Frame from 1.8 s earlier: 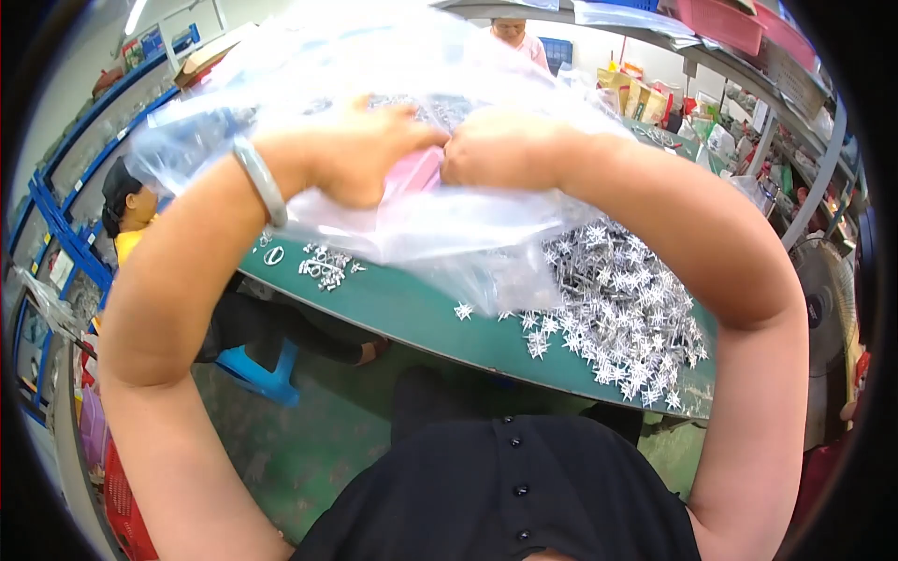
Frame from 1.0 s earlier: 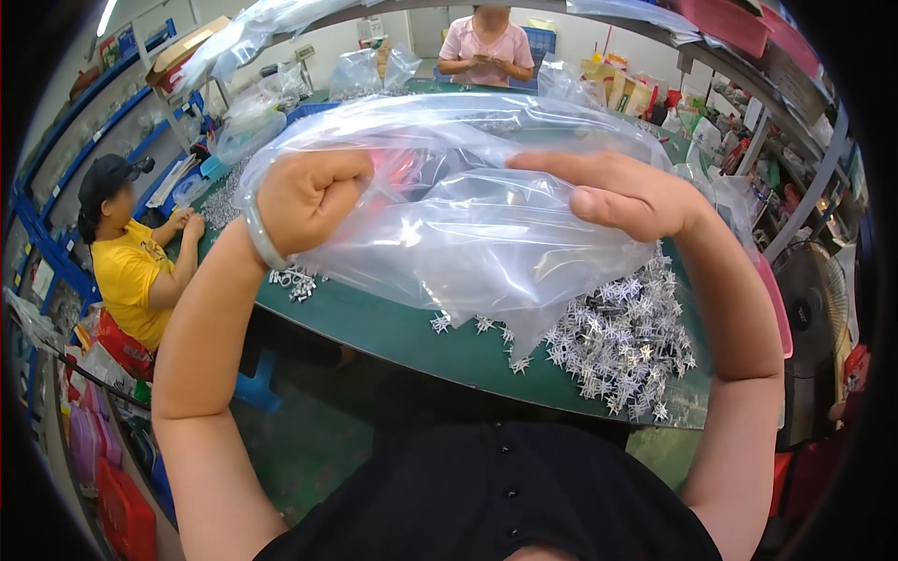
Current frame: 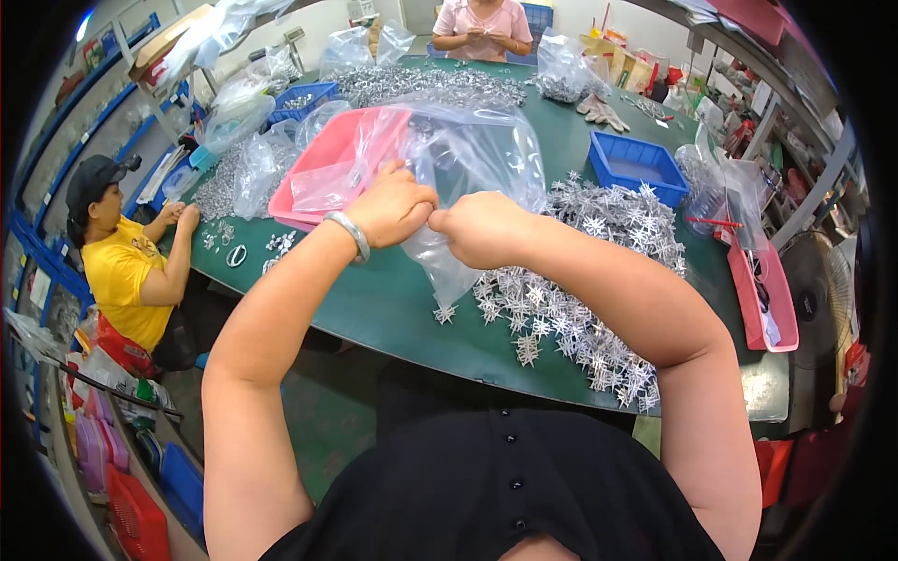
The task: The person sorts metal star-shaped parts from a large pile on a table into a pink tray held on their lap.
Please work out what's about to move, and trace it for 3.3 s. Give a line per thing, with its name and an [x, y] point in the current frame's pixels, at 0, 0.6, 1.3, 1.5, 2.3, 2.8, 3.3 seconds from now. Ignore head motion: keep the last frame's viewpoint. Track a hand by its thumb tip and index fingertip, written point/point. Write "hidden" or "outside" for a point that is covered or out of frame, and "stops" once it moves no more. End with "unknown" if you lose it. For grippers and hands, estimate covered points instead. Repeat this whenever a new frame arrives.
large clear plastic bag: [456, 182] [431, 203] [442, 190] [454, 194] [449, 185] stops
small clear plastic bag: [326, 187] [326, 187] [326, 187] [326, 187] [342, 185] [320, 112] [256, 135]
left hand: [422, 207]/[431, 207] [399, 207]/[426, 199] [406, 236]/[405, 236] [425, 250]/[426, 251] [331, 209]/[331, 183] [299, 138]/[296, 138] [235, 162]/[236, 150]
right hand: [459, 242]/[451, 233] [429, 214]/[413, 218] [433, 192]/[422, 180] [440, 200]/[429, 186] [504, 281]/[484, 259] [498, 263]/[486, 243] [342, 206]/[342, 203]

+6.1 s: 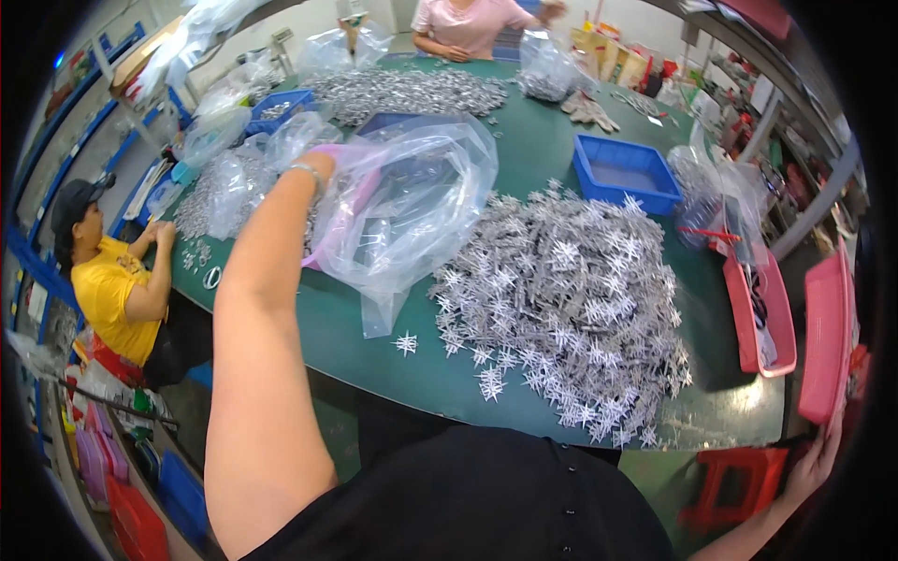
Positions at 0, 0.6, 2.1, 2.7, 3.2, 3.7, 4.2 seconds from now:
pink mesh tray with label: hidden [791, 345] [783, 330] [804, 247] [750, 187] [785, 314] [786, 331]
left hand: [333, 172]/[337, 166] [454, 201]/[465, 172] [692, 419]/[695, 402] [530, 417]/[545, 397] [501, 408]/[514, 388] [518, 406]/[531, 386] [489, 390]/[493, 373]

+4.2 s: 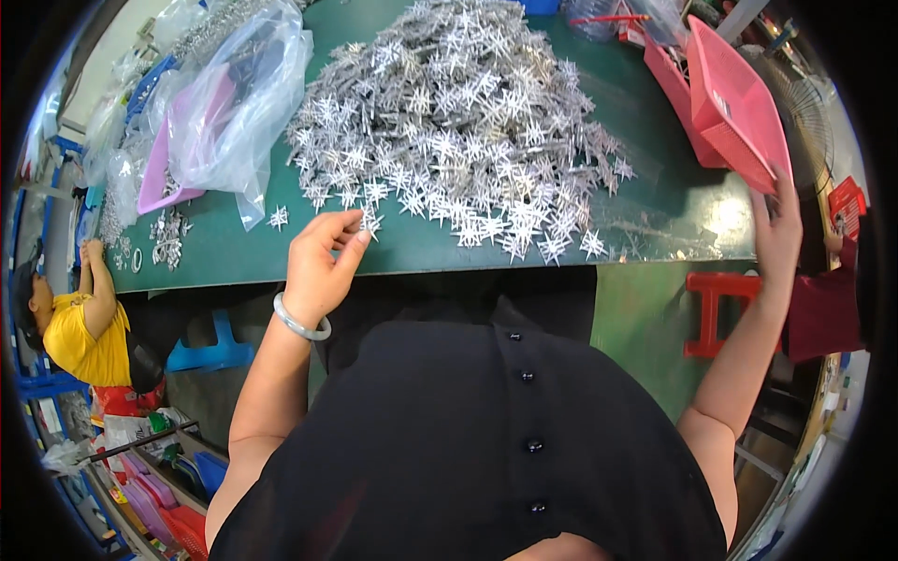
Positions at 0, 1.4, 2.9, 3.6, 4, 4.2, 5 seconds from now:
metal star-shaped part: [279, 217] [279, 217] [279, 217] [279, 217] [286, 216] [290, 215] [304, 213]
metal star-shaped part: [369, 222] [372, 221] [330, 246] stops
metal star-shaped part: hidden hidden [358, 224] [348, 249] stops
left hand: [362, 238]/[361, 218] [364, 226]/[355, 212] [326, 258]/[318, 234] [331, 250]/[314, 226] [322, 227]/[318, 208] [320, 237]/[319, 222] [298, 231]/[298, 220]
right hand: [749, 190]/[763, 159] [416, 259]/[410, 241] [395, 228]/[379, 209] [382, 218]/[365, 203] [366, 223]/[351, 216] [357, 218]/[346, 210] [354, 217]/[339, 209]

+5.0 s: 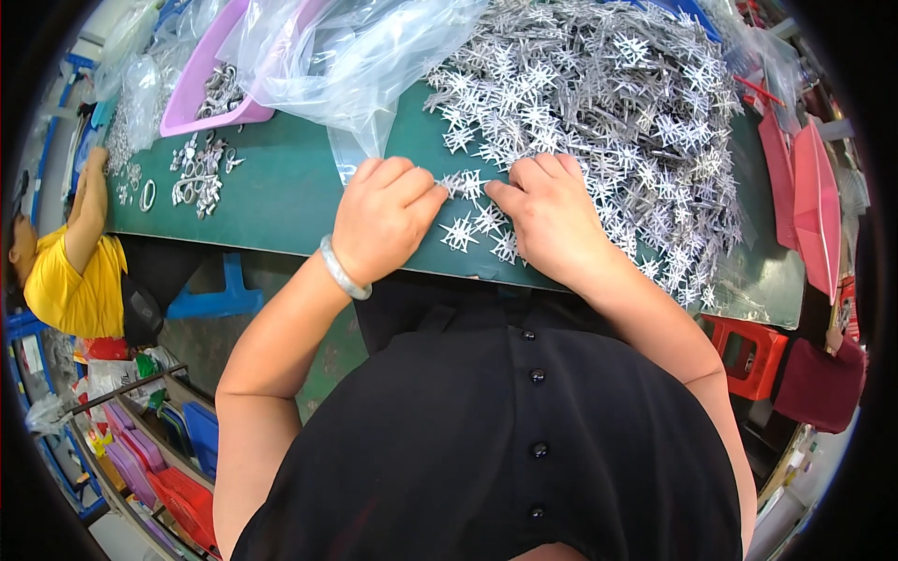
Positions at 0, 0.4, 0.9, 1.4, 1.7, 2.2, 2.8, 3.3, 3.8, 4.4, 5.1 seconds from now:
metal star-shaped part: [450, 184] [407, 181] [407, 181] [407, 186] [441, 200] [443, 192] hidden hidden hidden hidden hidden
metal star-shaped part: [488, 219] [488, 219] [488, 219] [488, 219] [488, 219] [489, 221] [502, 213] [504, 225] [506, 234] hidden hidden
metal star-shaped part: [471, 184] [467, 188] [468, 189] [468, 189] [468, 189] [466, 187] [465, 186] [454, 200] [455, 204] hidden hidden
left hand: [432, 204]/[441, 192] [400, 211]/[405, 197] [407, 207]/[391, 170] [409, 197]/[397, 174] [454, 213]/[439, 168] [452, 207]/[443, 167] [463, 208]/[453, 154] [470, 219]/[450, 181] [469, 218]/[467, 184] outside [472, 66]/[477, 49]
right hand: [516, 207]/[494, 191] [508, 200]/[493, 185] [502, 203]/[489, 192] [531, 248]/[527, 212] [535, 261]/[535, 228] [506, 248]/[502, 205] [509, 235]/[502, 186] [513, 252]/[511, 211] [512, 254]/[512, 223] outside [546, 48]/[538, 43]

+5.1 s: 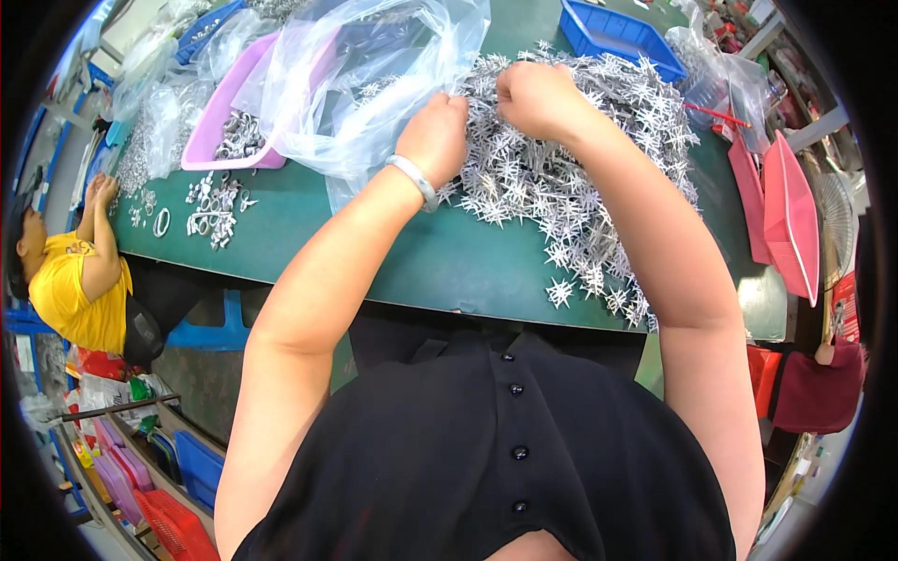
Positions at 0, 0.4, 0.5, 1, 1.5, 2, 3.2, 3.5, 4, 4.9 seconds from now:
pink mesh tray with label: [793, 215] [793, 215] [793, 215] [793, 215] [793, 215] [795, 215] [289, 372] [376, 322] [414, 324] [414, 326]
metal star-shaped part: hidden [474, 238] [475, 253] [467, 266] stops
left hand: [454, 127]/[459, 111] [450, 149]/[444, 134] [449, 156]/[442, 140] [441, 226]/[438, 219] [411, 260]/[412, 252] [390, 287]/[386, 270] [286, 421]/[285, 397] [352, 339]/[354, 324] [387, 315]/[392, 297] [388, 313]/[394, 298]
right hand: [516, 108]/[510, 103] [491, 245]/[499, 233] [488, 270]/[494, 244] [499, 290]/[500, 245] [589, 249]/[574, 228] [782, 227]/[792, 212] [513, 310]/[509, 296] [504, 278]/[509, 246] [520, 276]/[518, 251] [489, 306]/[479, 277]

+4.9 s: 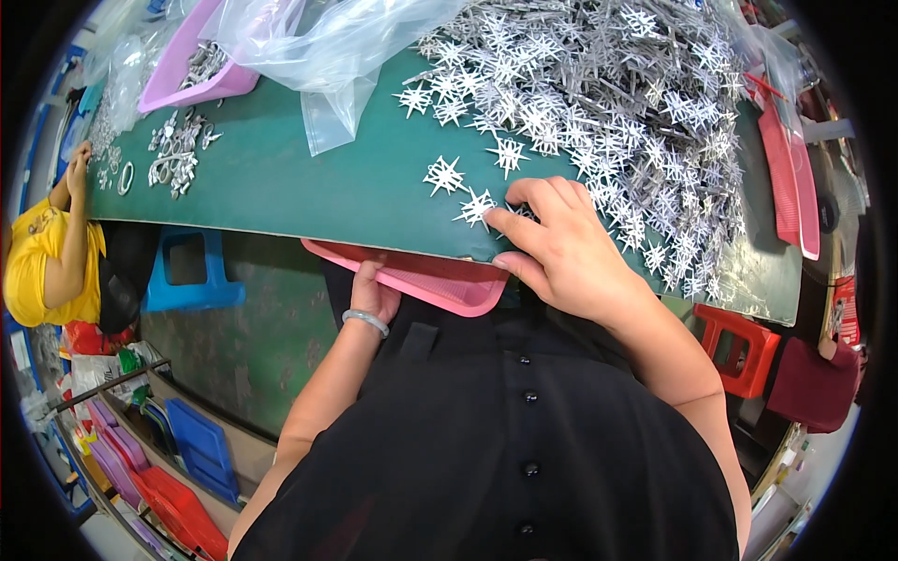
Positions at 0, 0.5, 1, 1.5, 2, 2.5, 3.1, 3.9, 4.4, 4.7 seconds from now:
pink mesh tray with label: [410, 273] [412, 272] [412, 272] [410, 271] [410, 270] [410, 271] [412, 274] [355, 272] [390, 285] [387, 291]
metal star-shaped part: [477, 209] [477, 209] [477, 209] [477, 209] [477, 209] [477, 209] [456, 223] hidden hidden hidden
metal star-shaped part: [519, 215] [519, 219] [518, 224] [518, 224] [521, 219] [522, 238] hidden hidden hidden hidden
left hand: [380, 258]/[387, 240] [381, 259]/[387, 241] [384, 260]/[389, 242] [383, 259]/[388, 240] [381, 259]/[387, 242] [379, 259]/[387, 240] [388, 264]/[396, 245] [391, 286]/[395, 269] [395, 278]/[396, 264] [389, 276]/[388, 262]
right hand: [510, 254]/[499, 216] [453, 184]/[468, 177] [511, 170]/[506, 157] [525, 218]/[522, 190] [537, 236]/[535, 208] [569, 216]/[561, 192] [465, 255]/[450, 200] [412, 300]/[381, 285] outside outside

